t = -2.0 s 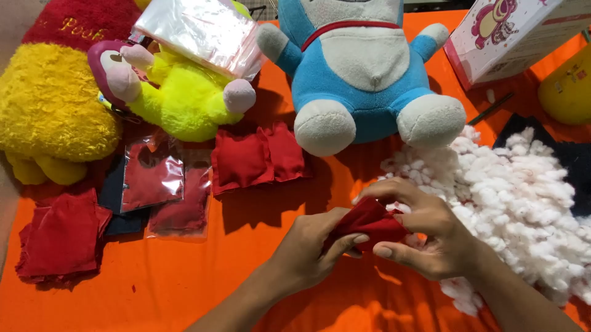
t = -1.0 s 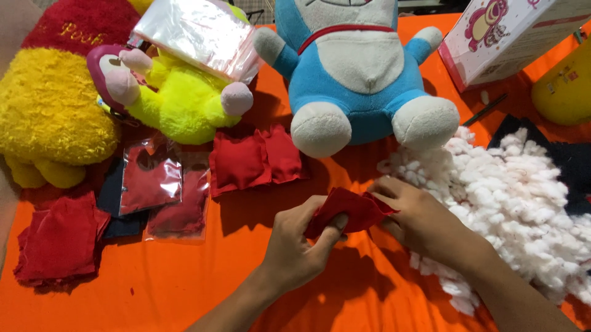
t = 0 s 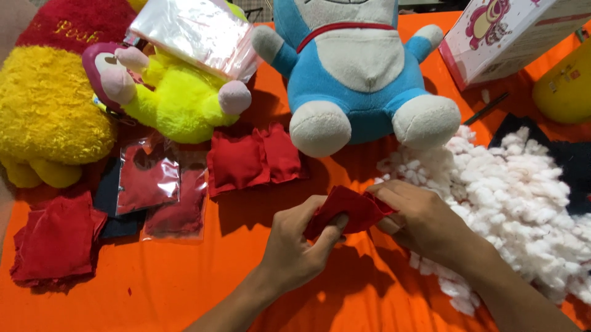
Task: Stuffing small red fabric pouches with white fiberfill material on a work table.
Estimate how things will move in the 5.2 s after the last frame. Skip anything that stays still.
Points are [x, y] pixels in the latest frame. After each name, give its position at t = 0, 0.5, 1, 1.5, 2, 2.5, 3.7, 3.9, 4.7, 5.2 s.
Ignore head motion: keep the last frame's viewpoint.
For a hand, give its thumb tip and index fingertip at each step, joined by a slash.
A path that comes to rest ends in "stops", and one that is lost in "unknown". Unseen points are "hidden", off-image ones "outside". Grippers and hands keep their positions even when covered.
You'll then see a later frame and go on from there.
small white fiberfill tuft: hidden hidden hidden hidden hidden hidden [396, 190] [401, 187] [399, 183] [413, 173]
right hand: [371, 216]/[364, 200] [379, 215]/[362, 197] [383, 210]/[368, 190] [382, 210]/[368, 195] [375, 219]/[367, 199] [379, 221]/[374, 218] [395, 189]/[391, 180] [397, 188]/[392, 177] [398, 186]/[393, 169] [406, 173]/[406, 172]

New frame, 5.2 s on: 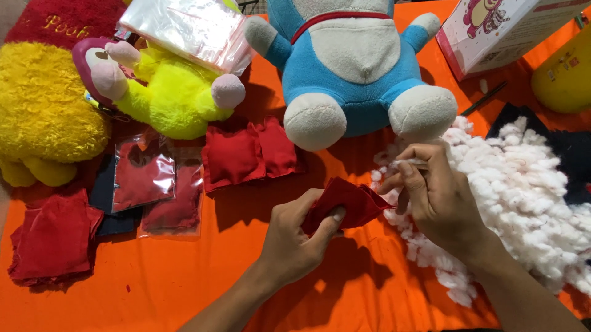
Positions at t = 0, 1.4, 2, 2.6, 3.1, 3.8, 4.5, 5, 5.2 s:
small white fiberfill tuft: [408, 165] [417, 173] [383, 190] [370, 192] [363, 201] [362, 200] [366, 210] [372, 203] [370, 202]
right hand: [401, 166]/[401, 164] [406, 178]/[415, 165] [380, 198]/[374, 177] [374, 208]/[370, 192] [370, 216]/[362, 202] [372, 213]/[360, 205] [369, 217]/[367, 209] [380, 209]/[377, 205] [379, 208]/[374, 201]

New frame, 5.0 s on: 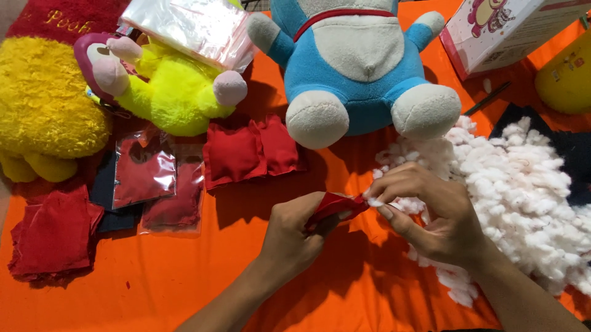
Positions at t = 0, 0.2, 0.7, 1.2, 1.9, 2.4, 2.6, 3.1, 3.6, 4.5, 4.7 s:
red fabric pouch: [339, 207] [342, 210] [343, 208] [342, 206] [347, 206] [352, 215] [348, 213] [354, 220] [355, 223] [351, 221] [350, 214]
left hand: [344, 212]/[349, 203] [332, 216]/[353, 198] [336, 216]/[350, 196] [338, 216]/[352, 196] [356, 218]/[355, 202] [357, 224]/[360, 209] [358, 223]/[358, 208] [354, 225]/[354, 222] [357, 229]/[363, 222] [361, 232]/[365, 224] [350, 225]/[356, 209]
right hand: [382, 207]/[379, 202] [381, 206]/[376, 199] [381, 206]/[379, 200] [375, 204]/[369, 197] [368, 212]/[370, 189] [368, 226]/[355, 216] [372, 221]/[370, 208] [368, 229]/[367, 222] [364, 240]/[354, 231] [374, 228]/[372, 221] [402, 189]/[391, 194]

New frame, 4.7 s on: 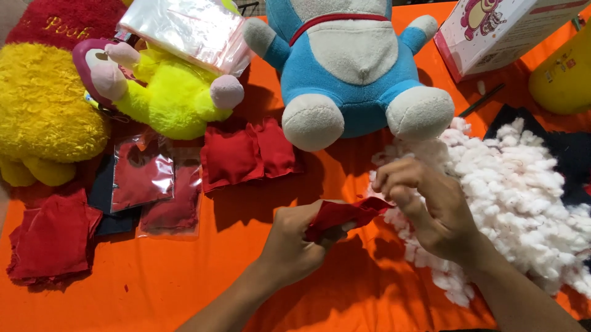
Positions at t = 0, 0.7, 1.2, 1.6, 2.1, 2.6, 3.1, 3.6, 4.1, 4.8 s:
right hand: [396, 191]/[385, 196] [372, 224]/[385, 222] [366, 209]/[359, 195] [368, 210]/[362, 199] [367, 202]/[358, 193] [378, 202]/[358, 179] [378, 191]/[370, 177] [382, 191]/[368, 162] [380, 196]/[377, 188] [373, 215]/[368, 205]

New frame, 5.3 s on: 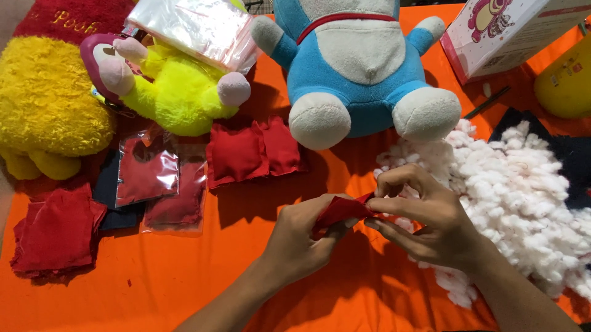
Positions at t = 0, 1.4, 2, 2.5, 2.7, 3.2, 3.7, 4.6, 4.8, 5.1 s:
red fabric pouch: [344, 212] [350, 218] [351, 219] [351, 221] [354, 225] [353, 218] [357, 208] [362, 201] [365, 206] [368, 206]
left hand: [352, 220]/[359, 206] [350, 226]/[356, 212] [352, 226]/[355, 221] [355, 229]/[356, 226] [358, 231]/[356, 232] [360, 231]/[361, 221] [352, 220]/[356, 203] [362, 217]/[353, 222] [351, 215]/[349, 222] [361, 221]/[354, 227]
right hand: [373, 221]/[368, 205] [365, 228]/[365, 211] [368, 236]/[362, 226] [367, 246]/[359, 232] [366, 249]/[356, 233] [375, 229]/[374, 214] [375, 219]/[367, 200] [370, 220]/[361, 214] [364, 222]/[363, 210] [368, 227]/[364, 212]

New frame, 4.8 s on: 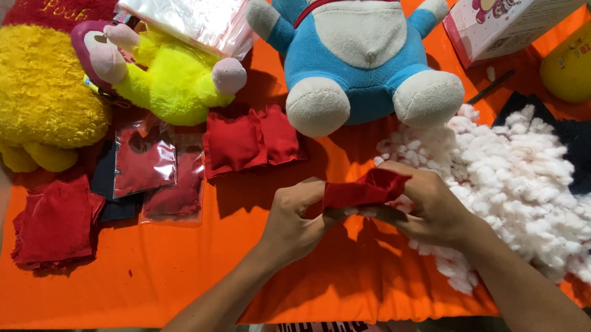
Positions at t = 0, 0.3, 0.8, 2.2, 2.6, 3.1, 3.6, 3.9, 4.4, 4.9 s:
red fabric pouch: [365, 192] [368, 192] [365, 195] [341, 189] [341, 190] [343, 193] [345, 195] stops
white fiberfill tuft: hidden hidden hidden hidden hidden [385, 191] [384, 171] [390, 171] [379, 173] [378, 176]
left hand: [351, 202]/[348, 209] [361, 207]/[353, 213] [355, 209]/[356, 194] [342, 197]/[340, 188] [342, 195]/[335, 194] [344, 197]/[338, 195] stops
right hand: [364, 208]/[362, 196] [368, 213]/[364, 199] [367, 217]/[369, 192] [364, 198]/[380, 199] [385, 186]/[368, 178] [381, 183]/[368, 171] [387, 174]/[379, 157] [401, 170]/[383, 159] [385, 175]/[383, 163] [386, 179]/[392, 187]

